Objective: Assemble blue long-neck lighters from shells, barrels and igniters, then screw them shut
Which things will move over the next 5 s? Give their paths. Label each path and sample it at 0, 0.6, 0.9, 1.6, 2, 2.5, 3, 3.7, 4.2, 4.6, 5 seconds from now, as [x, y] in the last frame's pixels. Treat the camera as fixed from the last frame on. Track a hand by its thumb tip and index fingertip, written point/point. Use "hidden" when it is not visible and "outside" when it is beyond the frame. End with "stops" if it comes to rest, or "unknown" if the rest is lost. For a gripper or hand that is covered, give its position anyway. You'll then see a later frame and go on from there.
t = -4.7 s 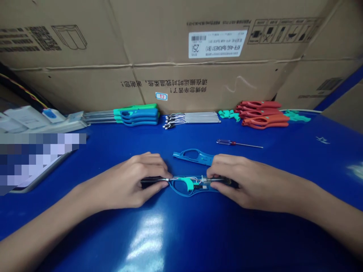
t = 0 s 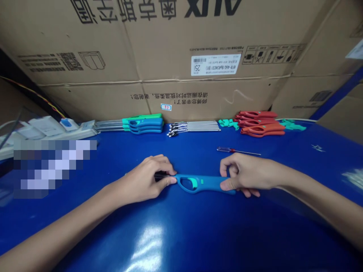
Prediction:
blue long-neck lighter body with barrel: [199, 185] [199, 184] [194, 173] [192, 180] [192, 185] [200, 181] [204, 187] [205, 186] [205, 187] [201, 186] [196, 181]
blue lighter cover shell: [204, 183] [205, 181] [201, 171] [195, 178] [195, 184] [210, 178] [213, 186] [213, 184] [214, 187] [205, 189] [201, 182]
small green collar: hidden hidden hidden hidden hidden hidden hidden hidden [184, 165] [176, 162] [161, 150]
left hand: [176, 178]/[176, 181] [174, 179]/[175, 180] [173, 171]/[173, 173] [181, 179]/[183, 179] [187, 184]/[189, 186] [189, 185]/[193, 180] [177, 179]/[198, 178] [184, 182]/[196, 178] [181, 171]/[186, 154] [175, 167]/[178, 160] [163, 155]/[161, 149]
right hand: [220, 188]/[226, 179] [218, 189]/[226, 180] [224, 149]/[231, 156] [200, 187]/[196, 182] [200, 190]/[196, 192] [216, 143]/[211, 144] [231, 123]/[227, 122] [227, 124]/[224, 123] [194, 167]/[181, 155] [185, 178]/[182, 163] [185, 187]/[188, 180]

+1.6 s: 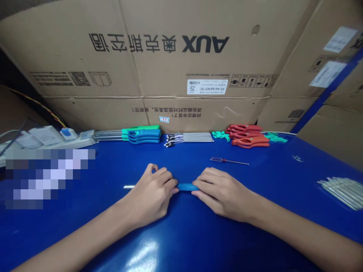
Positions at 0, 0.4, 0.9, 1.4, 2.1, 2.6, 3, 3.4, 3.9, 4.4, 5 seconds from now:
blue long-neck lighter body with barrel: [187, 187] [187, 192] [194, 188] [197, 194] [198, 193] [198, 194] [195, 193] [190, 190] [205, 169] [203, 173] [197, 185]
blue lighter cover shell: [189, 186] [189, 192] [202, 185] [205, 193] [205, 192] [206, 194] [198, 196] [195, 191] [208, 170] [207, 175] hidden
small green collar: hidden hidden hidden hidden hidden [180, 174] [173, 171] [159, 160] [147, 150] [153, 158] [156, 174]
left hand: [177, 187]/[179, 187] [182, 192]/[184, 194] [184, 193]/[188, 188] [173, 188]/[192, 186] [179, 191]/[191, 187] [177, 180]/[181, 164] [172, 176]/[175, 170] [161, 165]/[159, 160] [149, 153]/[148, 149] [156, 161]/[158, 156] [155, 172]/[156, 181]
right hand: [194, 194]/[191, 191] [194, 197]/[191, 199] [208, 154]/[204, 155] [222, 135]/[219, 134] [219, 136]/[216, 136] [188, 175]/[177, 165] [181, 186]/[178, 172] [181, 195]/[183, 189] [199, 172]/[196, 166] [198, 175]/[196, 171] [198, 189]/[200, 191]

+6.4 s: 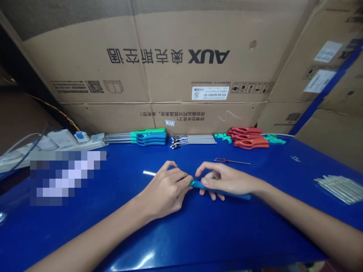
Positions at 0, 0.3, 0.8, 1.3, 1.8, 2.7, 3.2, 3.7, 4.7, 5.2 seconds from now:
blue long-neck lighter body with barrel: [207, 187] [198, 178] [195, 184] [199, 183] [196, 177] [194, 174] [190, 176] [188, 174] [190, 175] [193, 171]
blue lighter cover shell: [218, 190] [206, 179] [200, 183] [205, 183] [201, 176] [199, 174] [195, 174] [193, 173] [197, 176] [201, 175]
small green collar: [192, 183] [183, 175] [181, 181] [182, 182] [180, 175] hidden hidden hidden hidden [174, 157]
left hand: [191, 184]/[193, 185] [180, 176]/[180, 182] [183, 185]/[184, 189] [183, 182]/[187, 186] [183, 179]/[183, 178] [177, 172]/[180, 172] [182, 177]/[180, 177] [184, 181]/[177, 189] [184, 180]/[181, 183] [184, 178]/[189, 176]
right hand: [199, 185]/[198, 181] [208, 188]/[199, 176] [206, 191]/[199, 183] [204, 191]/[199, 184] [201, 183]/[195, 174] [204, 180]/[210, 185] [202, 181]/[202, 176] [203, 178]/[200, 170] [202, 180]/[197, 174] [210, 188]/[187, 170]

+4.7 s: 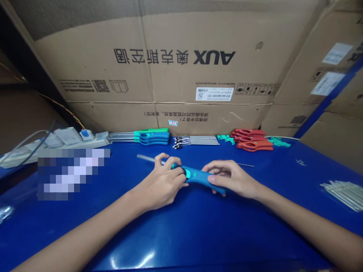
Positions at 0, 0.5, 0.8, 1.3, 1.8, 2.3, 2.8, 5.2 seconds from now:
blue long-neck lighter body with barrel: [193, 175] [196, 172] [196, 168] [196, 170] [196, 171] [195, 171] [196, 172] hidden
left hand: [186, 180]/[183, 184] [186, 179]/[192, 177] [183, 177]/[193, 173] [185, 178]/[193, 174] [186, 177]/[193, 176] [185, 176]/[191, 178] [186, 177]/[192, 179] [202, 191]/[206, 185]
right hand: [205, 181]/[200, 175] [213, 189]/[190, 170] [205, 184]/[190, 169] [201, 187]/[195, 173] [200, 190]/[196, 177] [200, 192]/[196, 180] [202, 195]/[196, 180] unknown

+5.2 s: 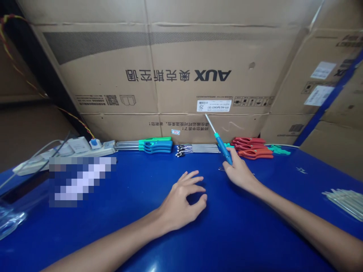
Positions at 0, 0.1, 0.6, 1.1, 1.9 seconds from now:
blue long-neck lighter body with barrel: hidden [223, 149] [204, 165] [226, 144] [229, 145]
blue lighter cover shell: hidden [226, 154] [211, 170] [229, 150] [232, 150]
small green collar: hidden [216, 134] [191, 152] [218, 130] [222, 129]
left hand: [205, 198]/[209, 192] [206, 198]/[209, 193] [199, 189]/[203, 176] [196, 189]/[204, 179] [198, 190]/[204, 183]

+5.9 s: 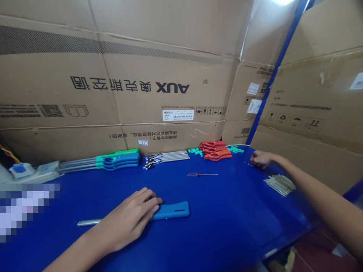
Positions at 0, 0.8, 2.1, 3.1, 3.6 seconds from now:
blue long-neck lighter body with barrel: [159, 212] [151, 214] [153, 215] stops
left hand: [156, 207]/[165, 206] [158, 219]/[162, 211] stops
right hand: [244, 161]/[245, 161] [178, 200]/[177, 203] [184, 204]/[172, 209] [182, 204]/[172, 205] [179, 204]/[181, 207]

